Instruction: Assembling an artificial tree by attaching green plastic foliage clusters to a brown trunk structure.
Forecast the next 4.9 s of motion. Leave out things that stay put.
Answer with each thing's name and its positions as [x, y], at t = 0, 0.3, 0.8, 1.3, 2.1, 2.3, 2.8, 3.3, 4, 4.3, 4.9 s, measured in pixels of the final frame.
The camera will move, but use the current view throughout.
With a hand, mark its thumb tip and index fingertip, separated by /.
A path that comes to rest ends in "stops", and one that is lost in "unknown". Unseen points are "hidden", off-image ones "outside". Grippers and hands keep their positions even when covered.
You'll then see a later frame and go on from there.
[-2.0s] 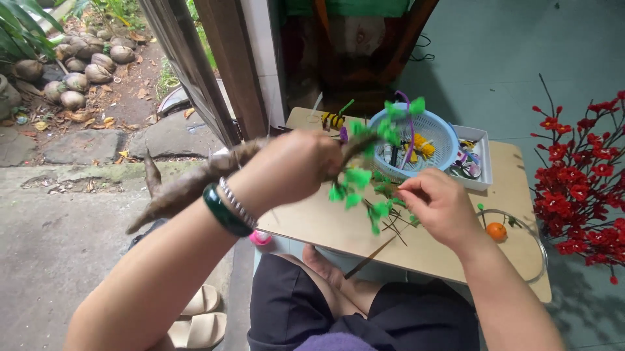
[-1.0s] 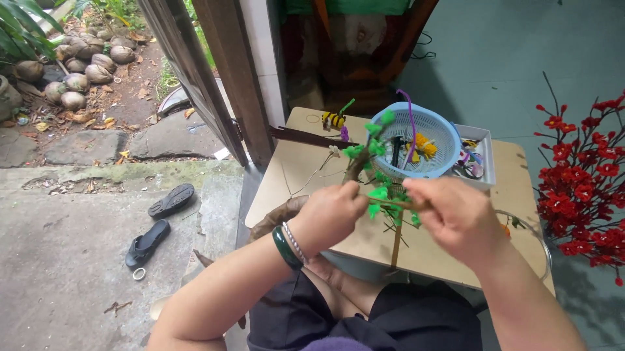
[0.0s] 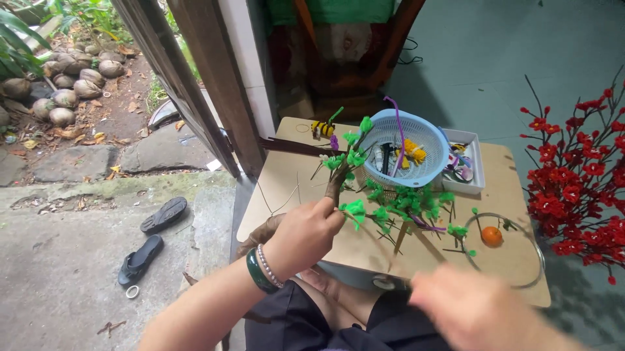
artificial tree with brown trunk and green flowers: [330, 198] [327, 162] [347, 156] [355, 173] [370, 183] [374, 181] [351, 169] [347, 201] [355, 197] [334, 182] [317, 180]
roll of brown floral tape: [384, 283] [366, 290] hidden hidden hidden hidden hidden hidden hidden hidden [321, 259]
small green flower sprig: [353, 211] [344, 153] [362, 161] [376, 183] [378, 200] [377, 197] [361, 209] [372, 253] [378, 242] [358, 223] [340, 208]
left hand: [320, 223]/[328, 229] [320, 165]/[326, 169] [341, 174]/[344, 166] [355, 188]/[354, 190] [357, 205]/[360, 204] [357, 200]/[362, 201] [345, 204]/[350, 204] [354, 242]/[351, 238] [356, 235]/[362, 229] [335, 214]/[338, 208] [313, 211]/[321, 208]
right hand: [424, 298]/[411, 285] [398, 270]/[384, 237] [363, 190]/[358, 176] [367, 199]/[370, 204] [374, 205]/[369, 197] [371, 201]/[367, 194] [352, 195]/[346, 187] [369, 235]/[371, 220] [394, 218]/[383, 212] [376, 223]/[373, 222] [333, 216]/[336, 204]

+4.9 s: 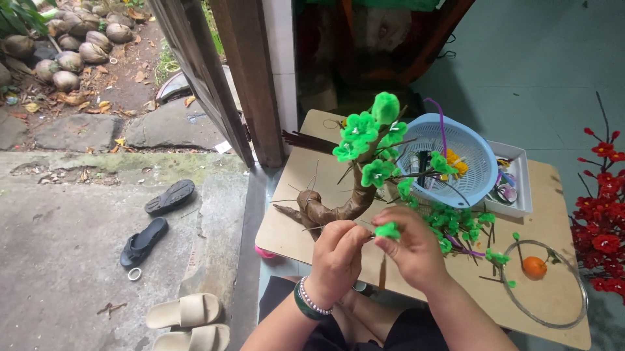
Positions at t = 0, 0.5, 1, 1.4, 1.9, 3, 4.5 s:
roll of brown floral tape: [359, 286] [365, 285] [361, 286] [361, 285] [366, 286] [362, 285] [376, 290]
small green flower sprig: [387, 231] [388, 224] [386, 236] [388, 238] [387, 248] [379, 238] [379, 229]
left hand: [358, 233]/[367, 231] [361, 231]/[369, 227] [354, 234]/[365, 224] [360, 237]/[367, 231] [356, 237]/[367, 237] [338, 233]/[362, 233] [346, 229]/[361, 229]
right hand: [375, 237]/[380, 224] [380, 238]/[370, 222] [376, 243]/[367, 228] [377, 247]/[373, 222] [384, 244]/[383, 240] [382, 219]/[380, 219] [381, 257]/[381, 253]

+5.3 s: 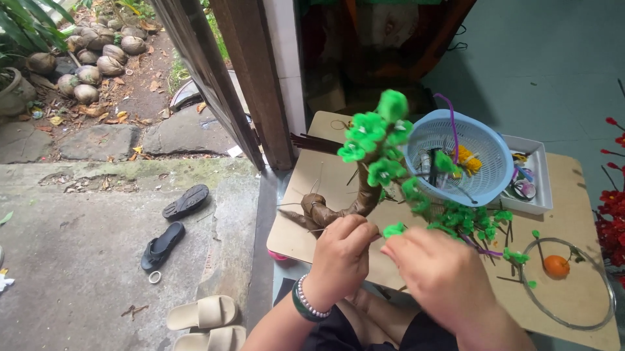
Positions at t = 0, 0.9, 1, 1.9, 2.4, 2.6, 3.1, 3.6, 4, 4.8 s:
artificial tree with brown trunk and green flowers: [368, 197] [360, 191] [359, 192] [373, 200] [355, 186] [357, 185] [359, 188] [363, 190] [354, 188] [367, 187]
roll of brown floral tape: hidden [382, 290] [382, 289] [376, 298] [362, 312] stops
small green flower sprig: [394, 231] [387, 231] [383, 233] [383, 226] [384, 222] [386, 225] [385, 226] [393, 234] [375, 237] [404, 225]
left hand: [360, 236]/[375, 233] [377, 239]/[373, 224] [377, 240]/[374, 225] [370, 238]/[376, 236] [355, 219]/[370, 215] [362, 226]/[375, 218] [371, 229]/[374, 221] [367, 228]/[369, 219] [352, 235]/[355, 216] [331, 232]/[314, 219]
right hand: [386, 244]/[398, 255] [361, 231]/[366, 229] [359, 236]/[366, 232] [399, 229]/[397, 235] [394, 237]/[381, 228] [380, 229]/[372, 221] [388, 249]/[401, 226] [386, 244]/[385, 211] [362, 233]/[358, 226] [386, 224]/[381, 215]

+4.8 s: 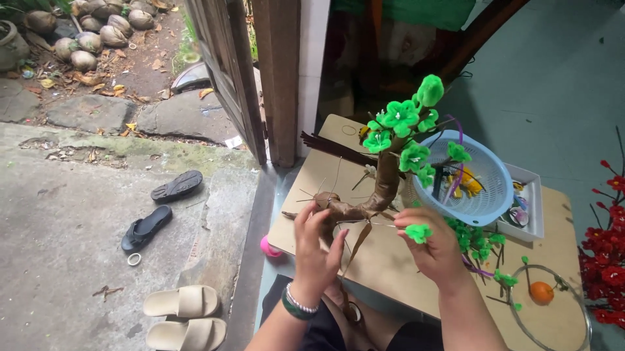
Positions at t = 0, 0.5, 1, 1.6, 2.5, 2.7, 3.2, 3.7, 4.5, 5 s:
artificial tree with brown trunk and green flowers: [385, 192] [392, 193] [385, 193] [395, 198] [387, 209] [381, 201] [385, 191] [389, 193] [392, 199] [396, 218]
roll of brown floral tape: [352, 313] hidden hidden hidden hidden hidden [360, 304] [352, 312] [354, 310] [361, 315]
small green flower sprig: [418, 233] [416, 244] [414, 250] [417, 258] hidden hidden [409, 236] [409, 244] [437, 232] [441, 294]
left hand: [343, 232]/[328, 217] [384, 262]/[370, 243] [358, 254]/[377, 239] [381, 246]/[394, 239] [382, 240]/[385, 244] [380, 238]/[395, 239] [380, 230]/[391, 226] [372, 233]/[390, 232] [334, 222]/[342, 196] [335, 250]/[340, 225]
right hand: [399, 230]/[396, 221] [400, 245]/[397, 238] [398, 249]/[394, 245] [398, 251]/[398, 245] [390, 247]/[406, 235] [387, 258]/[403, 250] [379, 276]/[383, 259] [389, 239]/[392, 228] [403, 233]/[398, 231] [412, 270]/[408, 268]

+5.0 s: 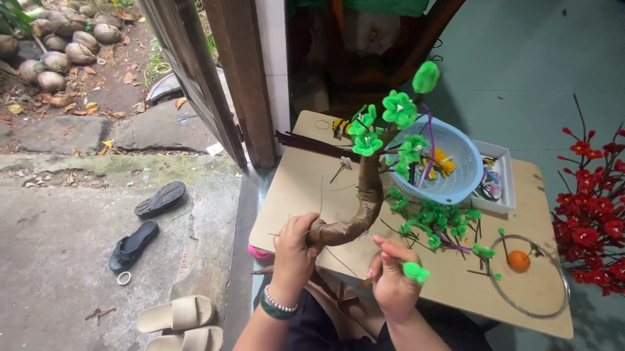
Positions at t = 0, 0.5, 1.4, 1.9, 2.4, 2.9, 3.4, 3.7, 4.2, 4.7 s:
artificial tree with brown trunk and green flowers: [369, 205] [339, 259] [441, 325] [439, 319] [437, 311] [438, 319] [438, 316] [437, 312] stops
roll of brown floral tape: [347, 303] [330, 334] hidden hidden hidden hidden hidden hidden hidden hidden
small green flower sprig: [415, 273] [383, 326] outside outside outside outside outside outside outside outside
left hand: [316, 243]/[317, 218] [275, 298]/[265, 275] [379, 339]/[379, 324] outside outside/[432, 347] outside outside outside/[440, 346] [429, 342]/[431, 346] [425, 338]/[433, 343]
right hand: [387, 253]/[383, 252] [355, 310]/[348, 303] outside/[418, 346] outside outside [444, 349]/[445, 345] [439, 327]/[452, 328] [437, 330]/[450, 332] outside outside/[449, 350]

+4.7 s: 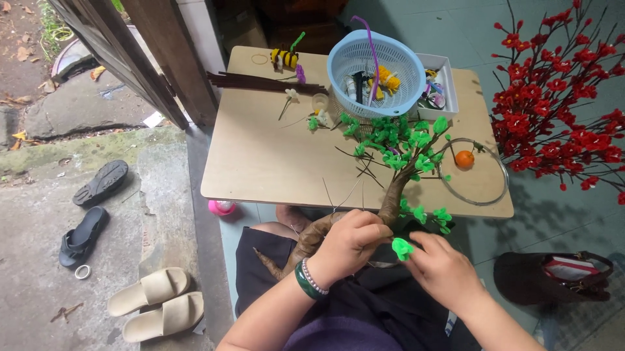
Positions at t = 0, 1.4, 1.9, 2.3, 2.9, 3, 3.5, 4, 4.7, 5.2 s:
artificial tree with brown trunk and green flowers: [390, 208] [329, 174] [353, 188] [352, 195] [366, 217] [369, 221] [371, 218] [369, 214] [367, 215] [367, 219]
small green flower sprig: [401, 249] [289, 198] [341, 219] [357, 234] [400, 272] [405, 276] [405, 270] [405, 265] [397, 267] hidden
left hand: [383, 233]/[391, 235] [295, 191]/[295, 191] [334, 212]/[338, 211] [347, 224]/[350, 220] [373, 258]/[379, 257] [380, 263]/[385, 260] [385, 254]/[385, 254] [378, 253]/[384, 247] [380, 252]/[383, 252] [380, 255]/[383, 254]
right hand: [411, 256]/[408, 244] [410, 238]/[402, 232] [359, 220]/[350, 206] [349, 224]/[351, 220] [391, 258]/[401, 258] [398, 261]/[408, 262] [394, 273]/[393, 271] [387, 274]/[383, 262] [395, 263]/[395, 258] [398, 263]/[396, 265]

